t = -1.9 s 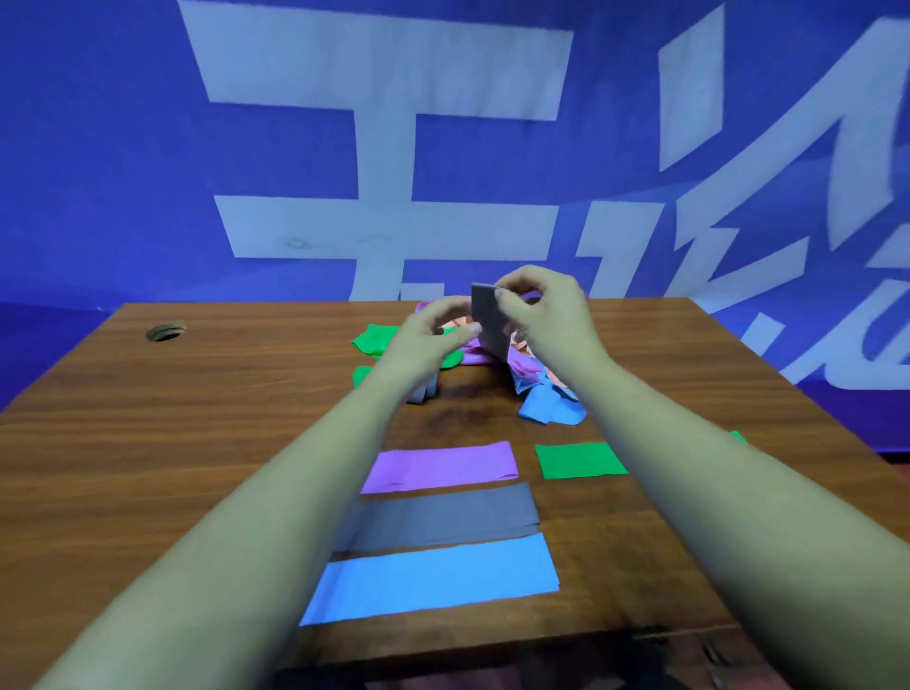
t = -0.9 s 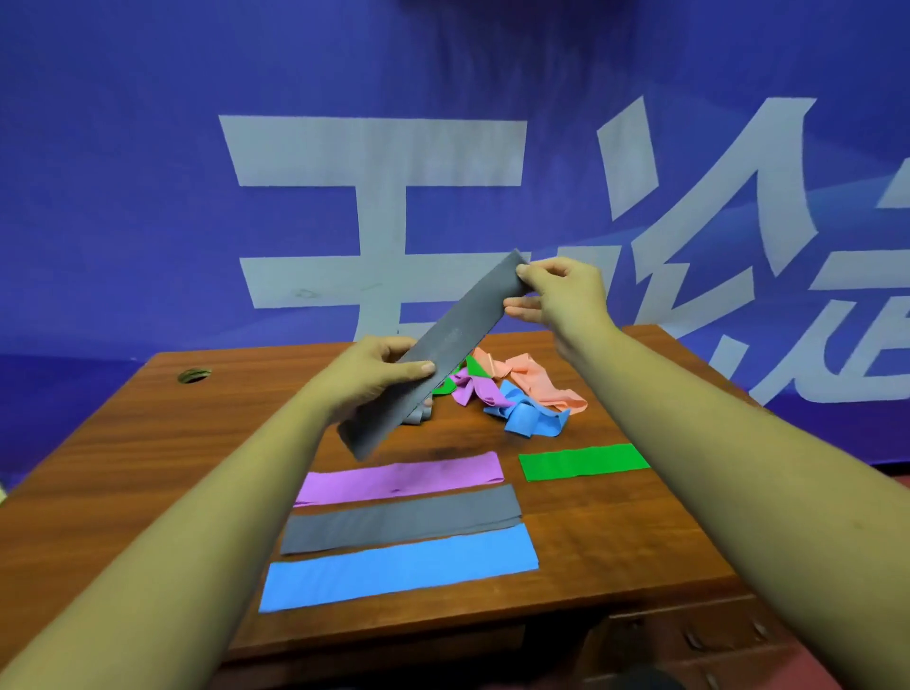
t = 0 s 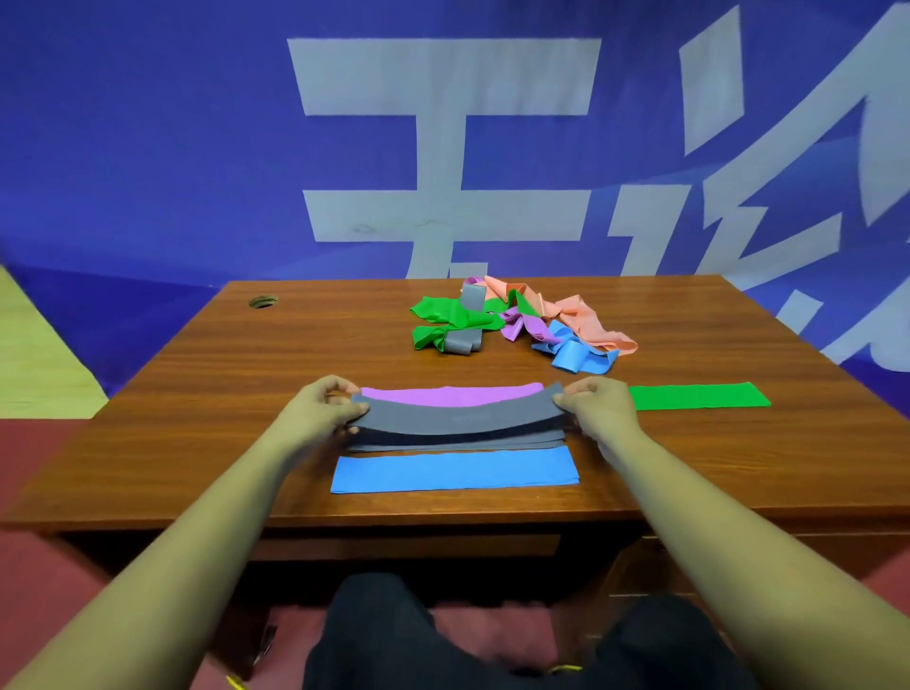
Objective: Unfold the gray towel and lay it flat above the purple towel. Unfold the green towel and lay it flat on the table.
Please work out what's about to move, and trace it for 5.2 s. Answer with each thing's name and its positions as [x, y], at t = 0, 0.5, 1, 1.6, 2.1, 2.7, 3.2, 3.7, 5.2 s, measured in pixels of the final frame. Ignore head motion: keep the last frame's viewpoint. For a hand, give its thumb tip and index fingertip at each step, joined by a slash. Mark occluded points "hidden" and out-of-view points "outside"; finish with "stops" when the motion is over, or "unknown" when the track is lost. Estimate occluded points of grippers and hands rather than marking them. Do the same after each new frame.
green band towel: [429, 337] [429, 337] [429, 337] [432, 328] [432, 300] [415, 243] [457, 284] [498, 279] [605, 324]
left hand: [364, 409]/[358, 402] [362, 423]/[360, 413] [374, 396]/[375, 389] [421, 342]/[416, 329] [411, 299]/[416, 302] [406, 194]/[417, 199] [415, 264]/[443, 314] [462, 257]/[448, 240] [579, 348]/[588, 349]
right hand: [553, 399]/[560, 397] [549, 417]/[557, 418] [547, 380]/[548, 378] [460, 336]/[464, 326] [452, 312]/[449, 314] [423, 269]/[418, 270] [466, 252]/[472, 258] [508, 243]/[496, 257] [688, 250]/[692, 251]

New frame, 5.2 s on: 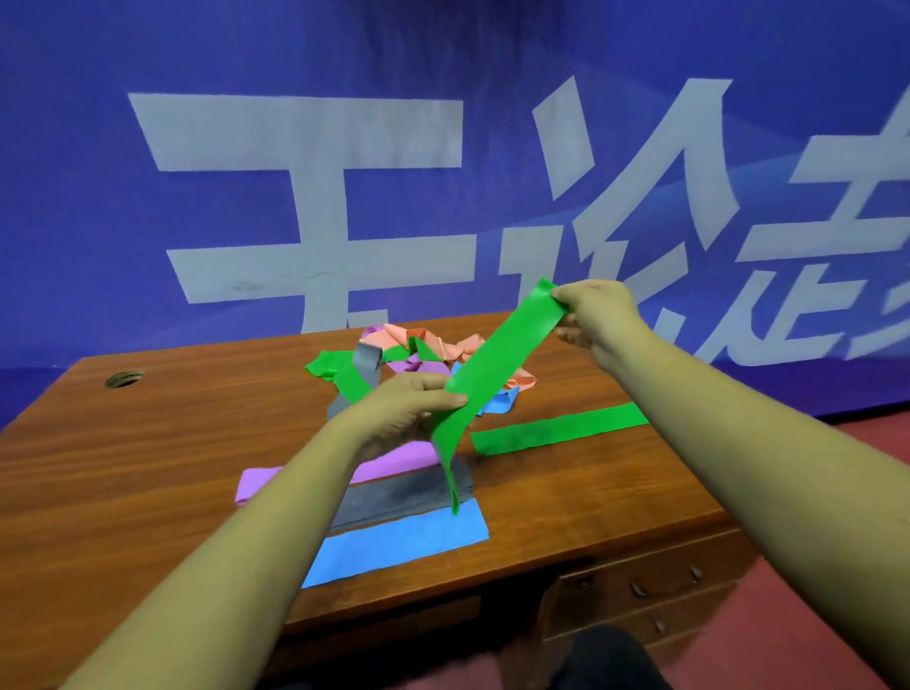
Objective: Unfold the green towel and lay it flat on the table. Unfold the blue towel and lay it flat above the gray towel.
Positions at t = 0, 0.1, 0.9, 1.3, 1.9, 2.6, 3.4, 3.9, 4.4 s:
green band towel: [483, 376] [494, 389] [556, 425] stops
blue band towel: [496, 401] [496, 401] [496, 401] [496, 401] [496, 401] [476, 361] [489, 315] [509, 346] [508, 366]
left hand: [464, 400]/[473, 400] [466, 413]/[475, 414] [476, 427]/[478, 423] [478, 421]/[479, 411] [474, 399]/[465, 387] [454, 372]/[447, 377] [487, 335]/[492, 320] [479, 420]/[489, 409] [428, 379]/[428, 377]
right hand: [553, 293]/[556, 294] [582, 321]/[586, 322] [634, 393]/[639, 398] [640, 396]/[642, 401] [571, 393]/[573, 384] [506, 343]/[503, 348] [514, 220]/[511, 230] [574, 236]/[579, 244] [606, 326]/[612, 334]

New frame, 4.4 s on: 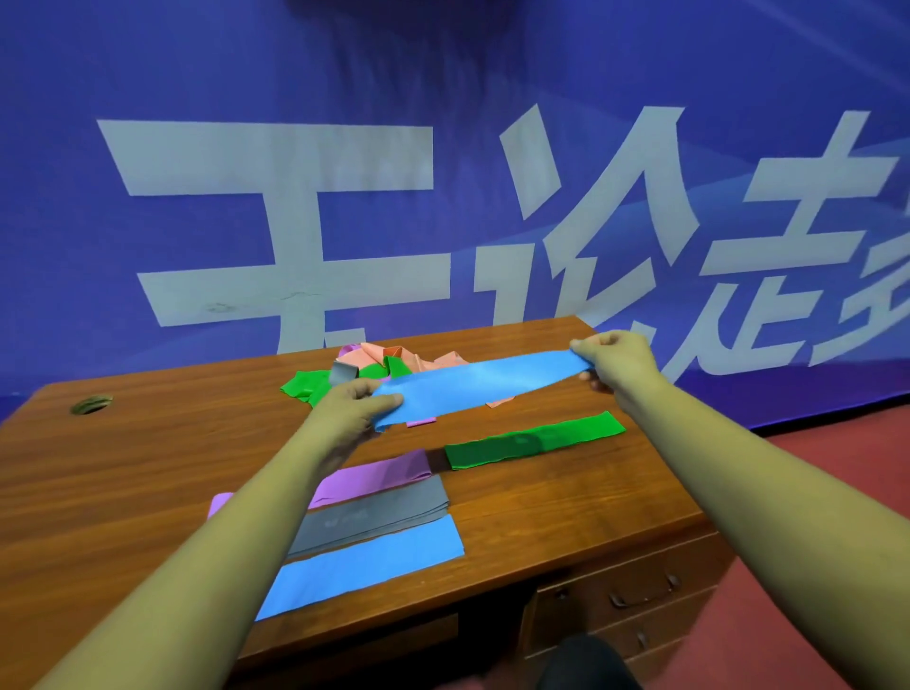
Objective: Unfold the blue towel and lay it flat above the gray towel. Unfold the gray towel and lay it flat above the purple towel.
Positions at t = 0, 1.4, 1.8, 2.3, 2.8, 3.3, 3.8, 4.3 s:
blue band towel: [481, 383] [333, 570] stops
gray band towel: [343, 374] [343, 374] [343, 374] [343, 374] [323, 429] [312, 382] [324, 343] [335, 351]
left hand: [402, 397]/[402, 395] [188, 604]/[188, 587] [188, 609]/[190, 592] [230, 488]/[238, 484] [301, 457]/[305, 440] [280, 371]/[288, 365] [293, 318]/[287, 318] [300, 287]/[316, 285]
right hand: [573, 342]/[580, 349] [444, 513]/[454, 520] [441, 524]/[454, 504] [364, 452]/[370, 440] [330, 448]/[333, 435] [315, 369]/[317, 360] [330, 292]/[333, 292] [345, 296]/[320, 288]

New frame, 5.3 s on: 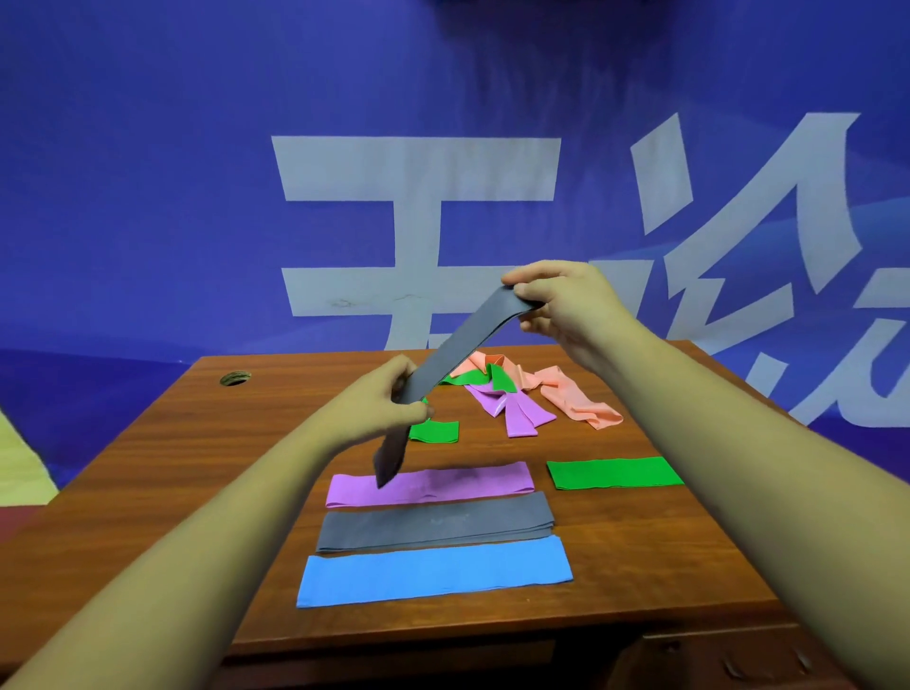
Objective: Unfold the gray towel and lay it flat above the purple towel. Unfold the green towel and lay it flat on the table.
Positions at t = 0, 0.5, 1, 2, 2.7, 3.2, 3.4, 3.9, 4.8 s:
gray band towel: [438, 367] [447, 426] [435, 494] [437, 520] [448, 523] stops
green band towel: [431, 430] [431, 430] [431, 430] [431, 430] [431, 430] [416, 406] [419, 405] [430, 371] [481, 385]
left hand: [432, 413]/[418, 394] [367, 474]/[371, 444] [353, 524]/[348, 488] [349, 547]/[363, 518] [386, 453]/[390, 452] [418, 425]/[400, 417] [414, 430]/[407, 417] [424, 372]/[431, 364] [489, 300]/[493, 313]
right hand: [522, 294]/[503, 285] [539, 402]/[527, 394] [537, 480]/[546, 466] [551, 501]/[548, 502] [493, 440]/[491, 440] [453, 429]/[467, 434] [456, 422]/[456, 425] [459, 329]/[459, 324] [510, 279]/[513, 288]

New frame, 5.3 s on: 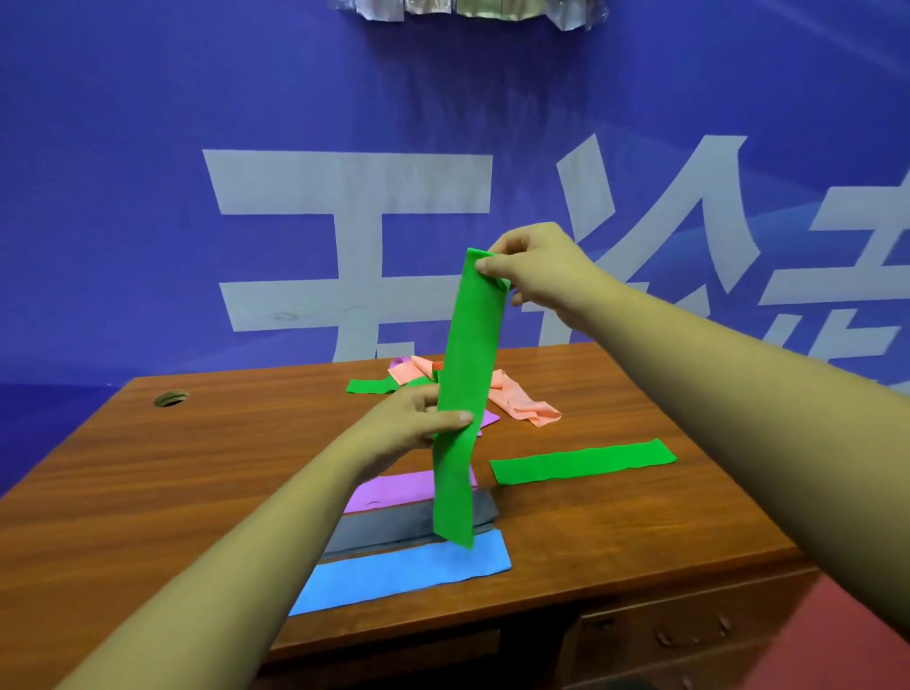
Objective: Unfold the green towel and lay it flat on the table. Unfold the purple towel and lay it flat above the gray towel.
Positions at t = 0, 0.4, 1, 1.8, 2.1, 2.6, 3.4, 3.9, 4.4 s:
green band towel: [464, 391] [514, 398] [585, 447] [586, 458] [576, 456] stops
purple band towel: [488, 420] [488, 420] [488, 420] [488, 420] [488, 420] [488, 420] [449, 371] [449, 370] [444, 340]
left hand: [473, 420]/[481, 414] [451, 458]/[453, 463] [493, 451]/[489, 444] [500, 467]/[504, 456] [491, 442]/[492, 439] [457, 425]/[452, 428] [441, 344]/[444, 344] [437, 286]/[444, 284] [438, 297]/[447, 306]
right hand: [481, 262]/[484, 274] [585, 315]/[590, 321] [666, 419]/[681, 422] [660, 441]/[669, 439] [643, 424]/[647, 415] [497, 426]/[496, 413] [460, 353]/[459, 354] [463, 279]/[461, 272] [450, 260]/[452, 267]

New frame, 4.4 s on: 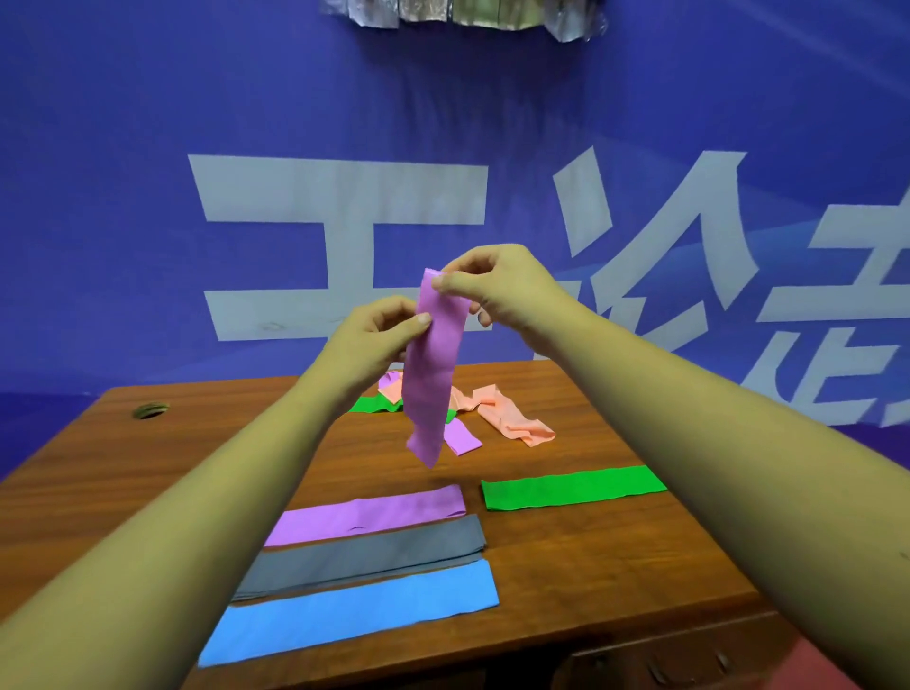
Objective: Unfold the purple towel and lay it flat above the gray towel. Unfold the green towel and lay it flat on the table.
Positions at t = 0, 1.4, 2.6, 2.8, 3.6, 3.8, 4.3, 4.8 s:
purple band towel: [432, 363] [355, 501] [375, 507] stops
green band towel: [387, 405] [387, 405] [387, 405] [387, 405] [422, 401] [414, 363] [404, 380] [383, 402]
left hand: [427, 316]/[436, 326] [246, 504]/[235, 519] [278, 491]/[282, 486] [345, 447]/[347, 447] [412, 400]/[414, 400] [407, 356]/[408, 357] [373, 300]/[387, 328] [401, 384]/[403, 376]
right hand: [440, 279]/[442, 285] [448, 467]/[459, 475] [452, 454]/[451, 462] [457, 430]/[454, 430] [435, 407]/[434, 406] [425, 367]/[428, 369] [413, 298]/[417, 298] [426, 333]/[420, 330]

